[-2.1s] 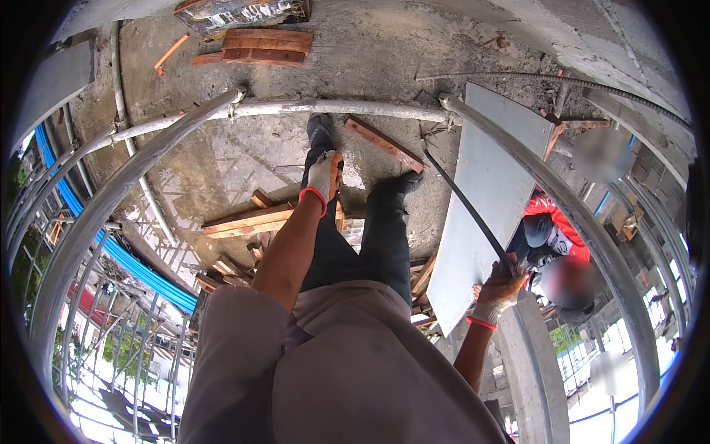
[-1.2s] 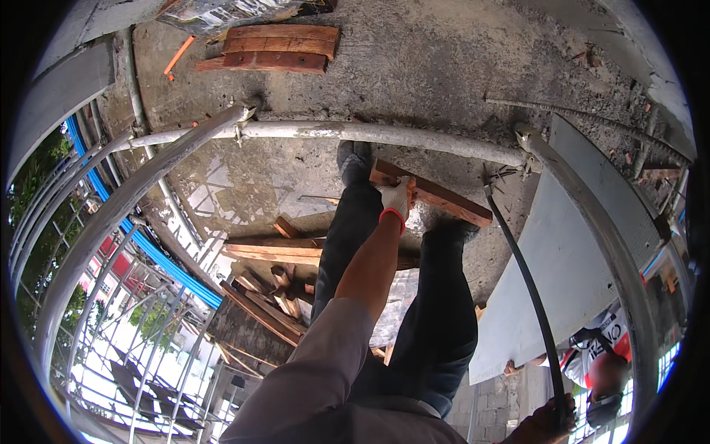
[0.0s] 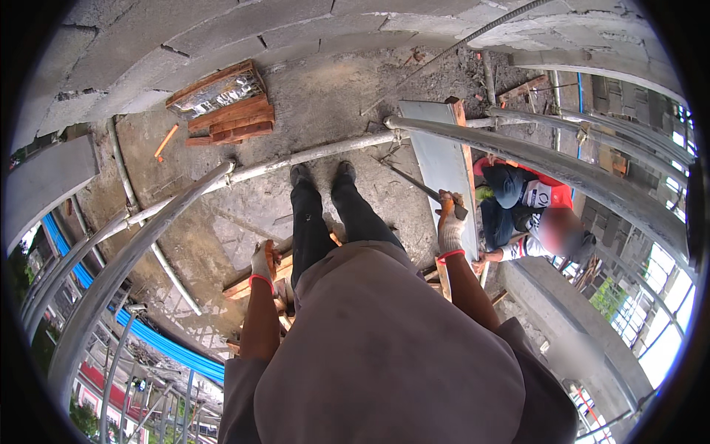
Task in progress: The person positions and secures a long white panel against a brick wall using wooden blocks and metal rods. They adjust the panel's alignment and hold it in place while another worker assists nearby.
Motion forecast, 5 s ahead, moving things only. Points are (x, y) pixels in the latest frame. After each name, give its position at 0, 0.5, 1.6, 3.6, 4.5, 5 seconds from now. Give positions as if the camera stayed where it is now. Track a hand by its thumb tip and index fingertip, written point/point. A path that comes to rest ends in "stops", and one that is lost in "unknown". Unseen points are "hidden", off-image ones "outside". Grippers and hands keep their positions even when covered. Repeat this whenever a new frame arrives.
dark metal crowbar: (422, 186) (435, 211) (434, 198) (445, 225) (429, 245) (369, 280)
left hand: (268, 238)/(271, 245) (260, 225)/(257, 228) (244, 236)/(239, 236) (234, 213)/(227, 213) (571, 134)/(580, 75) unknown
right hand: (444, 195)/(445, 195) (456, 219)/(454, 216) (430, 197)/(436, 195) (460, 236)/(454, 230) (438, 256)/(432, 250) (363, 310)/(361, 303)

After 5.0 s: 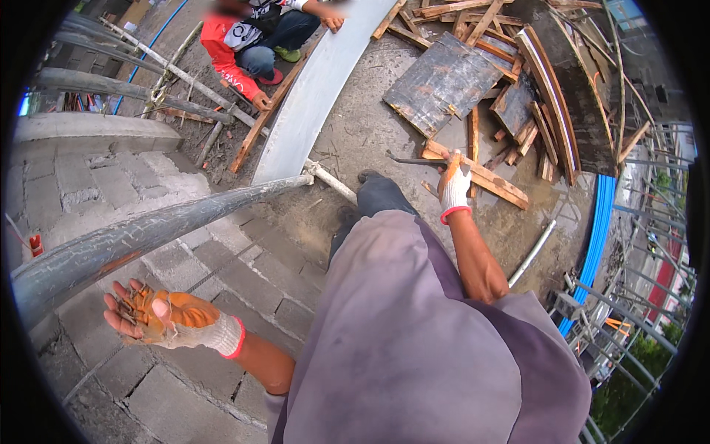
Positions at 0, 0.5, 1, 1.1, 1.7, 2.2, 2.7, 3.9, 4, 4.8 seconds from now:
dark metal crowbar: (425, 162) (450, 206) (454, 210) (459, 218) (448, 253) (443, 255) (446, 263) (452, 253) (448, 255) (459, 267)
left hand: (143, 313)/(111, 305) (107, 251)/(92, 220) (106, 226)/(97, 228) (108, 221)/(99, 228) (102, 194)/(88, 195) (111, 171)/(103, 188) (117, 160)/(106, 178) (104, 190)/(95, 195) (106, 189)/(97, 194) (280, 121)/(263, 114)
right hand: (455, 153)/(451, 152) (467, 208)/(465, 208) (467, 221)/(465, 220) (484, 231)/(476, 230) (481, 286)/(471, 278) (473, 290)/(464, 281) (475, 290)/(465, 281) (484, 273)/(477, 268) (474, 272)/(467, 269) (466, 279)/(468, 280)

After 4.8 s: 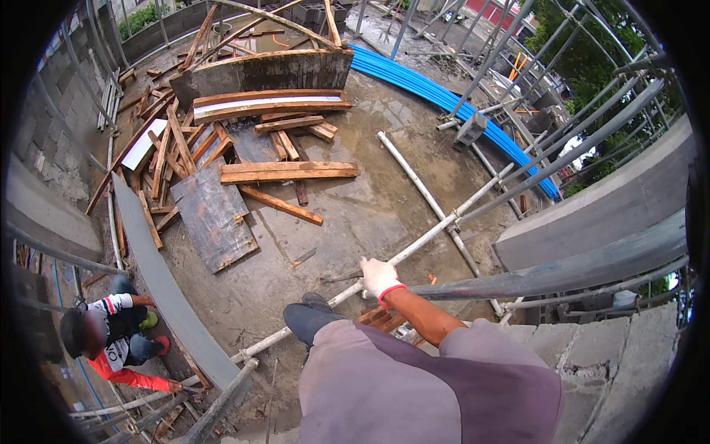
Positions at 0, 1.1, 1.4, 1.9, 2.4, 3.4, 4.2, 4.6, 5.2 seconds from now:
dark metal crowbar: (347, 276) (325, 272) (333, 272) (347, 273) (337, 282) (342, 284) (342, 289) (337, 284) (338, 283)
left hand: (158, 375)/(151, 381) (296, 282)/(288, 278) (202, 362)/(194, 365) unknown
right hand: (362, 272)/(367, 268) (296, 272)/(297, 273) (323, 264)/(324, 267) (367, 261)/(370, 261) (353, 266)/(355, 263) (366, 269)/(367, 264) (368, 279)/(369, 273) (361, 270)/(362, 263) (362, 267)/(363, 263)

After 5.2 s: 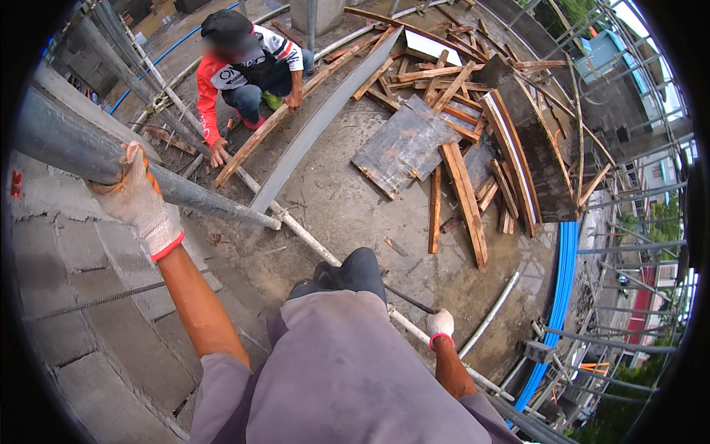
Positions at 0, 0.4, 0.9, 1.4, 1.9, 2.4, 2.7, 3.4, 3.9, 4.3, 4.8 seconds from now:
dark metal crowbar: (408, 299) (408, 300) (407, 297) (406, 298) (409, 304) (416, 304) (418, 305) (408, 312) (417, 326) (414, 330) (403, 292)
left hand: (137, 145)/(103, 152) (135, 148)/(107, 153) (130, 145)/(108, 152) (121, 150)/(109, 153) (138, 144)/(116, 150) (139, 133)/(109, 145) (153, 133)/(105, 150) (155, 131)/(105, 139) (153, 130)/(110, 135) (153, 137)/(124, 129) (118, 158)/(137, 135)
right hand: (432, 316)/(433, 314) (431, 318)/(432, 314) (430, 313)/(430, 310) (426, 316)/(428, 313) (427, 319)/(428, 315) (436, 319)/(438, 314) (434, 319)/(438, 316) (410, 308)/(411, 310) (410, 331)/(417, 326) (407, 335)/(416, 332) (418, 306)/(423, 302)

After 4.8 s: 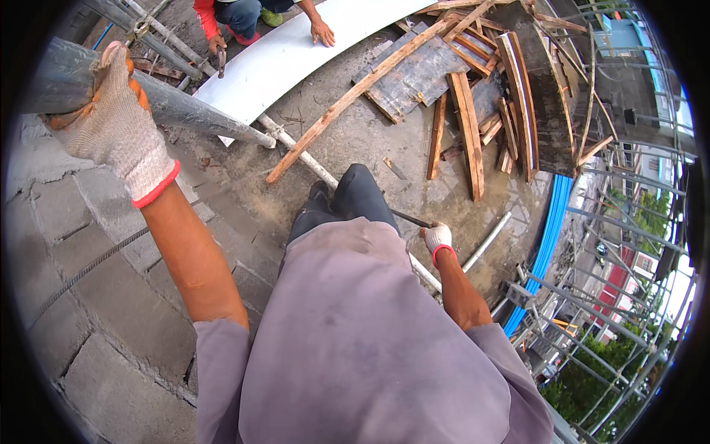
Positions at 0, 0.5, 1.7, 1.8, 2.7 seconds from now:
dark metal crowbar: (408, 218) (410, 217) hidden hidden (379, 139)
left hand: (92, 86)/(116, 55) (83, 105)/(69, 95) unknown
right hand: (423, 234)/(427, 231) (432, 239)/(436, 237) (396, 128)/(396, 121) (400, 114)/(398, 114) (365, 131)/(370, 121)

